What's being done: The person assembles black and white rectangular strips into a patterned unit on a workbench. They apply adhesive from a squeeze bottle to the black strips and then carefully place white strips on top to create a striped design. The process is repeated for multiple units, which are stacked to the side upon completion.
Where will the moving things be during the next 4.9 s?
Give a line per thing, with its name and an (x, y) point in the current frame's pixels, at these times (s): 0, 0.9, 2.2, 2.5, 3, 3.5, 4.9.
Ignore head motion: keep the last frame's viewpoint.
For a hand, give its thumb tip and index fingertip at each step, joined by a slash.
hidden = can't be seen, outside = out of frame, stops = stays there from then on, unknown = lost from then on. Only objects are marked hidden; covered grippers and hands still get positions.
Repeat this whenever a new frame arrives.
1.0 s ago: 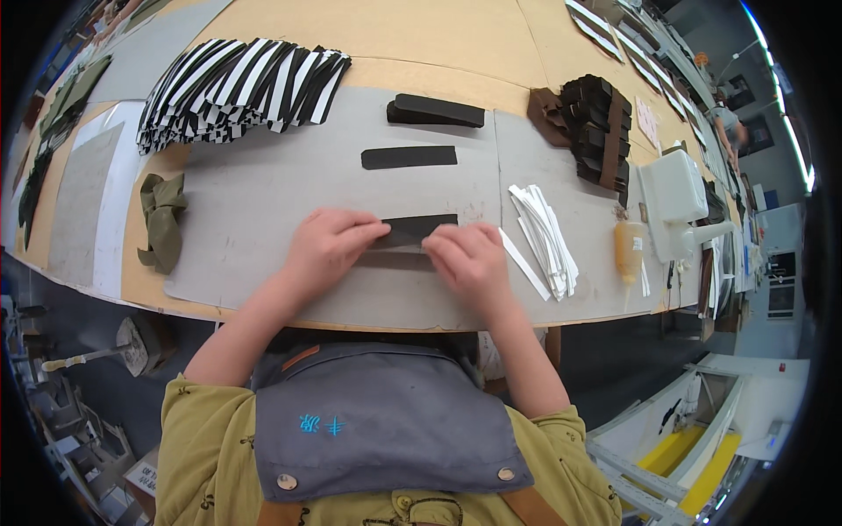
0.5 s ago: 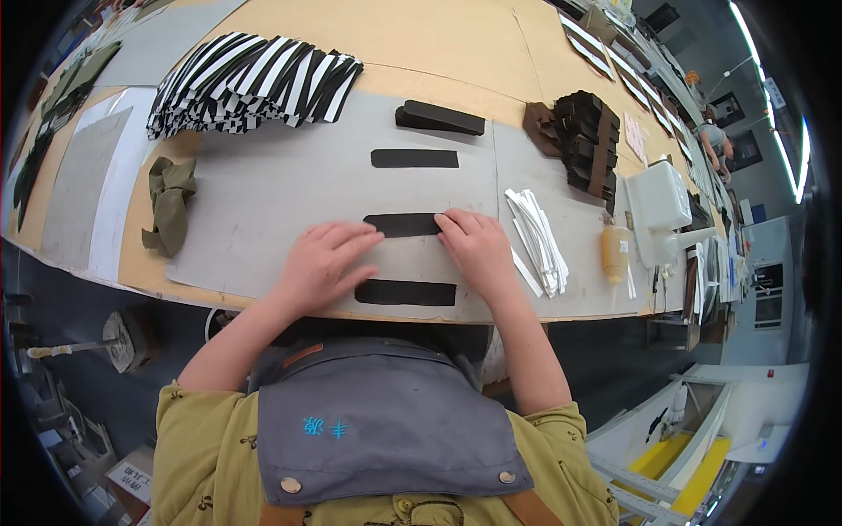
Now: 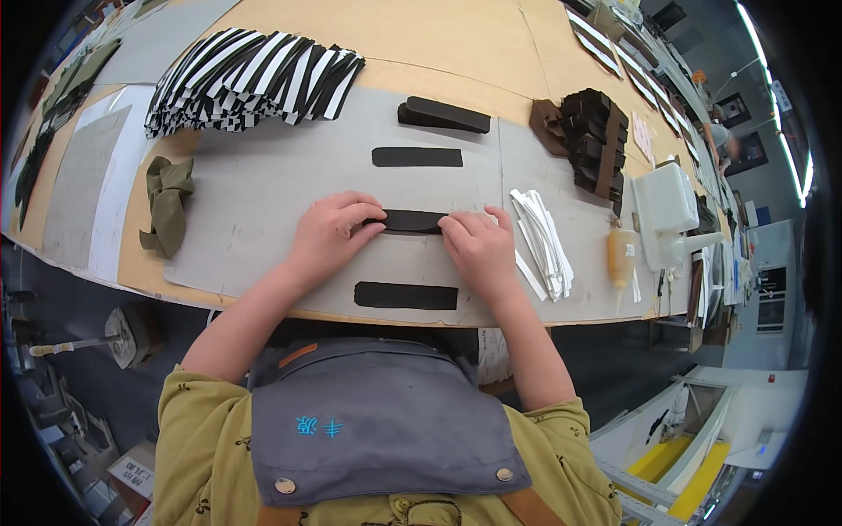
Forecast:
black rectangular strip: (410, 220) (408, 266) stops
black rectangular strip: (417, 156) (417, 156) (416, 158) (408, 163) (409, 166) (409, 205) (413, 200)
black rectangular strip: hidden hidden hidden hidden (405, 156) (413, 168) (413, 172)
left hand: (377, 233)/(380, 217) (364, 309)/(381, 254) (373, 266)/(385, 236) (367, 264)/(384, 235) (380, 213)/(394, 178) (362, 196)/(373, 163) (384, 275)/(403, 213)
right hand: (452, 234)/(446, 224) (445, 266)/(443, 256) (446, 172)/(443, 167) (435, 171)/(434, 167) (433, 169)/(435, 166) (443, 229)/(434, 218) (479, 246)/(507, 192)

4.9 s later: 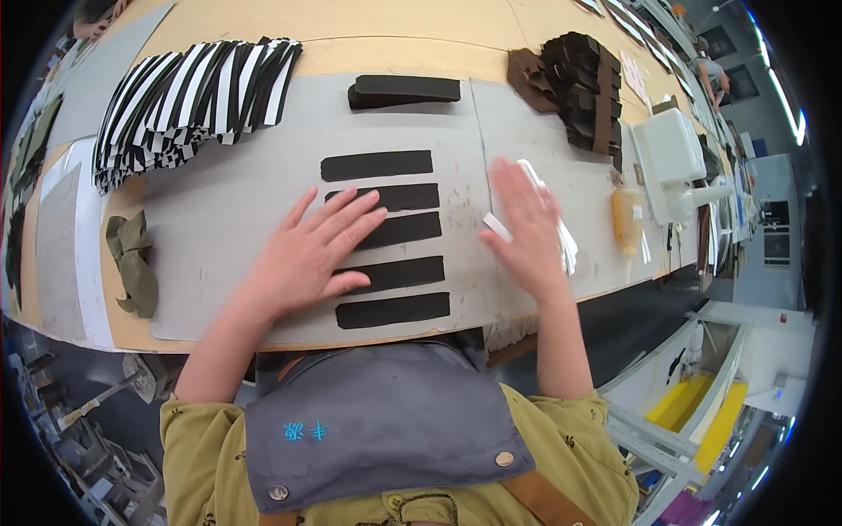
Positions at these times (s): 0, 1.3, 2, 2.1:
amber glue squeeze bottle: (628, 220) (625, 211) (557, 347) (553, 345)
right hand: (471, 232)/(495, 166) (617, 207)/(637, 220) (549, 368)/(550, 287) (546, 367)/(544, 288)

